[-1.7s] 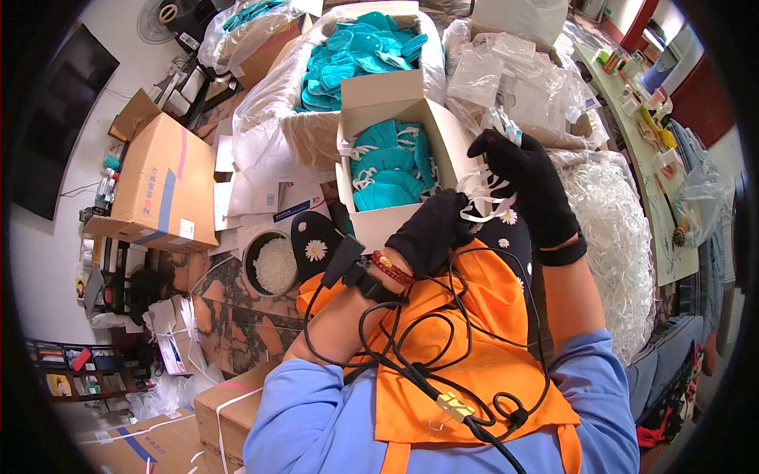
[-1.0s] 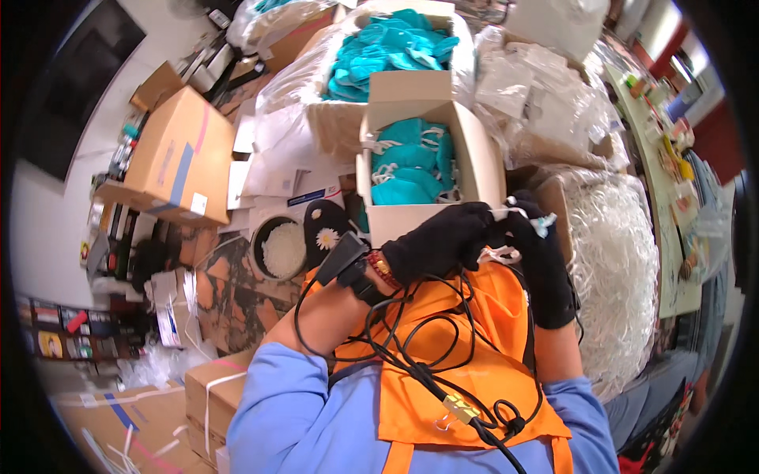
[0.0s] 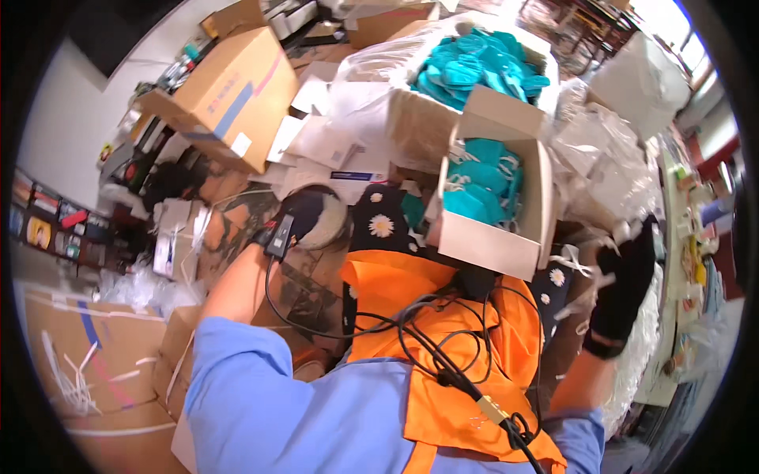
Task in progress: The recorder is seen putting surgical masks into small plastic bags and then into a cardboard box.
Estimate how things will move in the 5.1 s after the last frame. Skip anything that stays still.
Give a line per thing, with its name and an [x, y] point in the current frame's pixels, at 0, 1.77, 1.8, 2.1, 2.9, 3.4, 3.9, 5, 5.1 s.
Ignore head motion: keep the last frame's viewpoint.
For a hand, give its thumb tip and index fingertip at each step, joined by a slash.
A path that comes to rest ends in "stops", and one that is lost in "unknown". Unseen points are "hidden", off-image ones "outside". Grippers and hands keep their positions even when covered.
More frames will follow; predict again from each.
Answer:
bundle of white elastic straps: [581, 268] [537, 244] [543, 236] [501, 227] [483, 249] [514, 257] [522, 308] hidden hidden
left hand: [318, 207]/[320, 204] [492, 258]/[497, 256] [485, 255]/[494, 246] [477, 253]/[489, 236] [465, 256]/[475, 244] [474, 289]/[495, 277] [461, 321]/[466, 318] [308, 199]/[300, 185] [294, 204]/[286, 188]
right hand: [625, 238]/[646, 213] [567, 198]/[554, 195] [565, 196]/[545, 207] [477, 256]/[483, 238] [481, 275]/[469, 265] [535, 263]/[519, 252] [525, 334]/[525, 298] [675, 357]/[683, 346] [654, 329]/[668, 325]

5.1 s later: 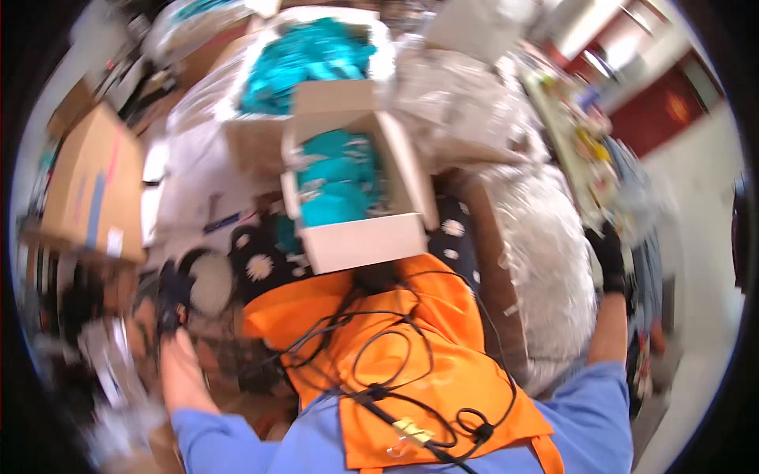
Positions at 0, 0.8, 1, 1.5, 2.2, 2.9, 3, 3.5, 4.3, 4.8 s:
stack of teal masks: [333, 205] [333, 205] [333, 205] [346, 209] [347, 180] [383, 165] [380, 165] [366, 144] [372, 178] [419, 163]
bundle of white elastic straps: hidden hidden hidden hidden hidden hidden hidden hidden [425, 223] [480, 207]
left hand: [187, 274]/[174, 262] [246, 192]/[246, 183] [308, 177]/[310, 165] [338, 210]/[331, 188] [327, 167]/[318, 160] [348, 164]/[352, 138] [332, 165]/[350, 153] [367, 158]/[367, 155] [402, 210]/[398, 196] [438, 197]/[436, 221]
right hand: [589, 232]/[602, 222] [604, 227]/[611, 233] [589, 222]/[595, 228] [431, 174]/[423, 162] [417, 148]/[412, 134] [408, 160]/[411, 151] [408, 157]/[411, 151] [388, 191]/[392, 148] [441, 178]/[419, 167] [501, 180]/[485, 177]

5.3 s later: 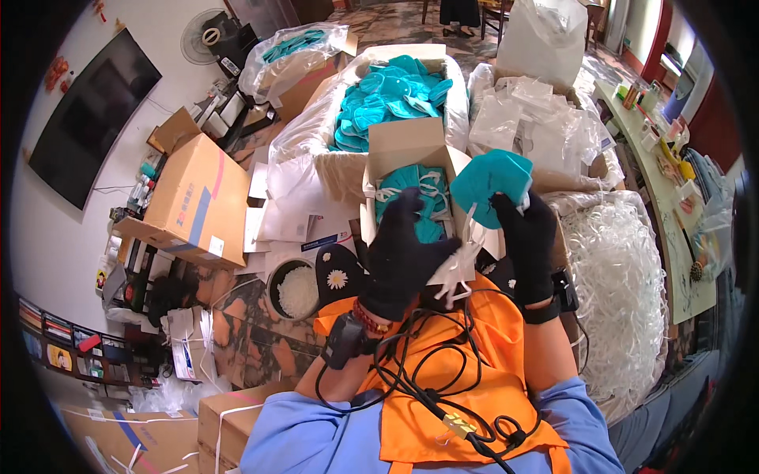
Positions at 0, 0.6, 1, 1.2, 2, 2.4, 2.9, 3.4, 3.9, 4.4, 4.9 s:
stack of teal masks: [491, 184] [428, 187] [426, 194] [431, 212] [435, 218] [402, 76] hidden hidden hidden hidden hidden
bundle of white elastic straps: [517, 205] [489, 211] [456, 235] [457, 264] [579, 206] [495, 254] [497, 222] [499, 248] [497, 239] [510, 239] [485, 260]
left hand: [457, 242]/[425, 197] [421, 209]/[418, 199] [419, 210]/[422, 218] [435, 234]/[436, 227] [458, 245]/[453, 239] [406, 66]/[422, 79] [485, 241]/[500, 218] [492, 252]/[507, 255] [480, 263]/[489, 254] [484, 257]/[487, 258] [466, 272]/[479, 251]
right hand: [495, 198]/[496, 189] [471, 219]/[472, 199] [438, 238]/[434, 242] [439, 254]/[434, 264] [590, 189]/[587, 183] [487, 244]/[480, 248] [505, 183]/[489, 195] [522, 183]/[497, 194] [522, 188]/[506, 190] [549, 193]/[537, 182] [475, 270]/[478, 258]

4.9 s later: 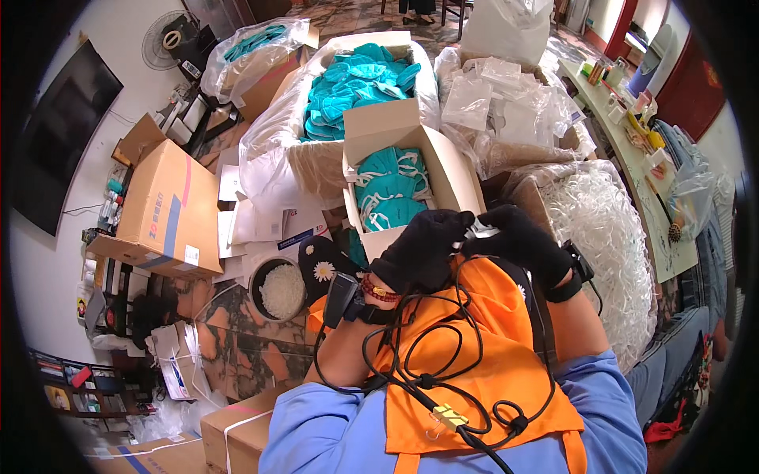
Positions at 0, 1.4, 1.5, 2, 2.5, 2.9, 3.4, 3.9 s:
bundle of white elastic straps: [477, 232] [483, 236] [489, 237] [501, 262] [548, 253] [504, 253] [490, 242] [559, 218]
left hand: [458, 247]/[470, 224] [456, 244]/[459, 235] [463, 250]/[469, 238] [467, 279]/[468, 274] [354, 218]/[367, 226] [479, 234]/[484, 258] [482, 268]/[487, 259] [479, 262]/[485, 270]
right hand: [470, 242]/[469, 231] [485, 239]/[484, 248] [489, 230]/[483, 237] [518, 241]/[510, 246] [568, 225]/[557, 220] [506, 231]/[500, 228] [494, 235]/[498, 233] [558, 197]/[551, 192]

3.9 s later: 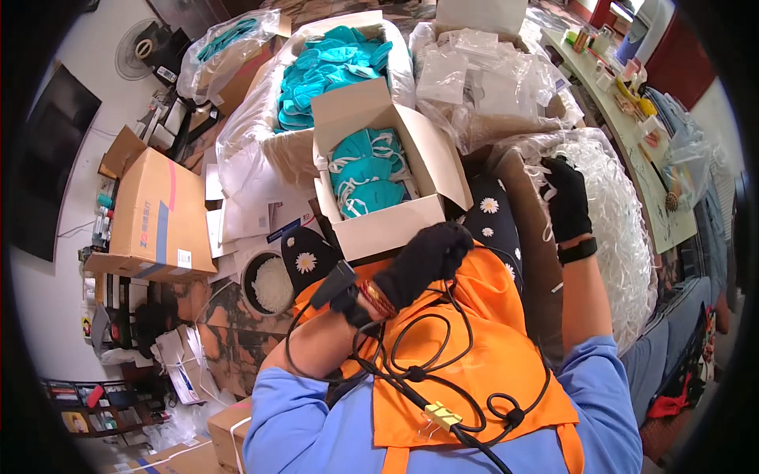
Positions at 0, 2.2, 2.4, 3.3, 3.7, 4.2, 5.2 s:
stack of teal masks: [371, 198] [371, 198] [371, 198] [381, 200] [373, 173] [367, 195] [376, 157]
left hand: [462, 243]/[469, 252] [254, 254]/[253, 258] [259, 211]/[262, 215] [373, 197]/[372, 178] [363, 174]/[356, 158] [369, 174]/[363, 164] [378, 168]/[382, 169]
right hand: [547, 170]/[539, 164] [638, 216]/[646, 197] [639, 218]/[646, 212] [474, 214]/[478, 192] [410, 179]/[416, 156] [411, 186]/[405, 168] [413, 182]/[406, 199]

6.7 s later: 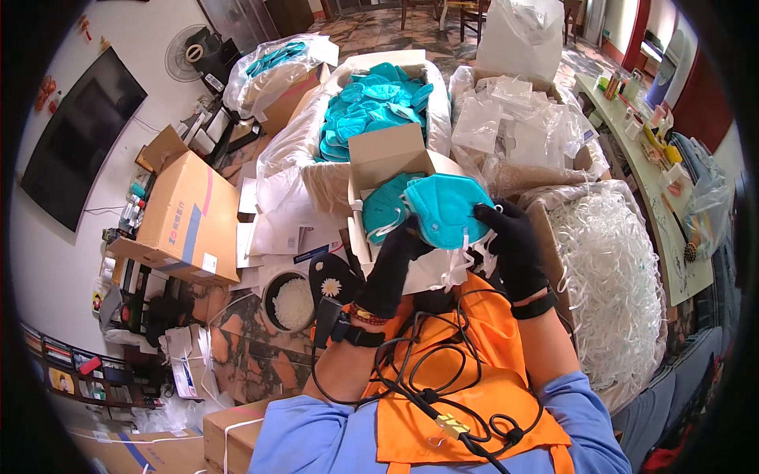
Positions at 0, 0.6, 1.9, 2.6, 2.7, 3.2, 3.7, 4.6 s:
stack of teal masks: [448, 210] [417, 215] hidden hidden hidden hidden hidden hidden
bundle of white elastic straps: [477, 254] [450, 283] [489, 236] [493, 250] [494, 252] [490, 245] [491, 250] [491, 258]
left hand: [412, 214]/[440, 217] [422, 233]/[425, 230] [455, 189]/[484, 210] [486, 278]/[498, 259] [488, 282]/[502, 259] [484, 275]/[489, 272] [487, 275]/[489, 280] [466, 259]/[489, 258]
right hand: [483, 210]/[478, 210] [455, 238]/[445, 245] [488, 225]/[474, 225] [527, 188]/[503, 192] [529, 189]/[506, 193] [518, 194]/[497, 200] [517, 203]/[496, 207] [527, 205]/[510, 206]

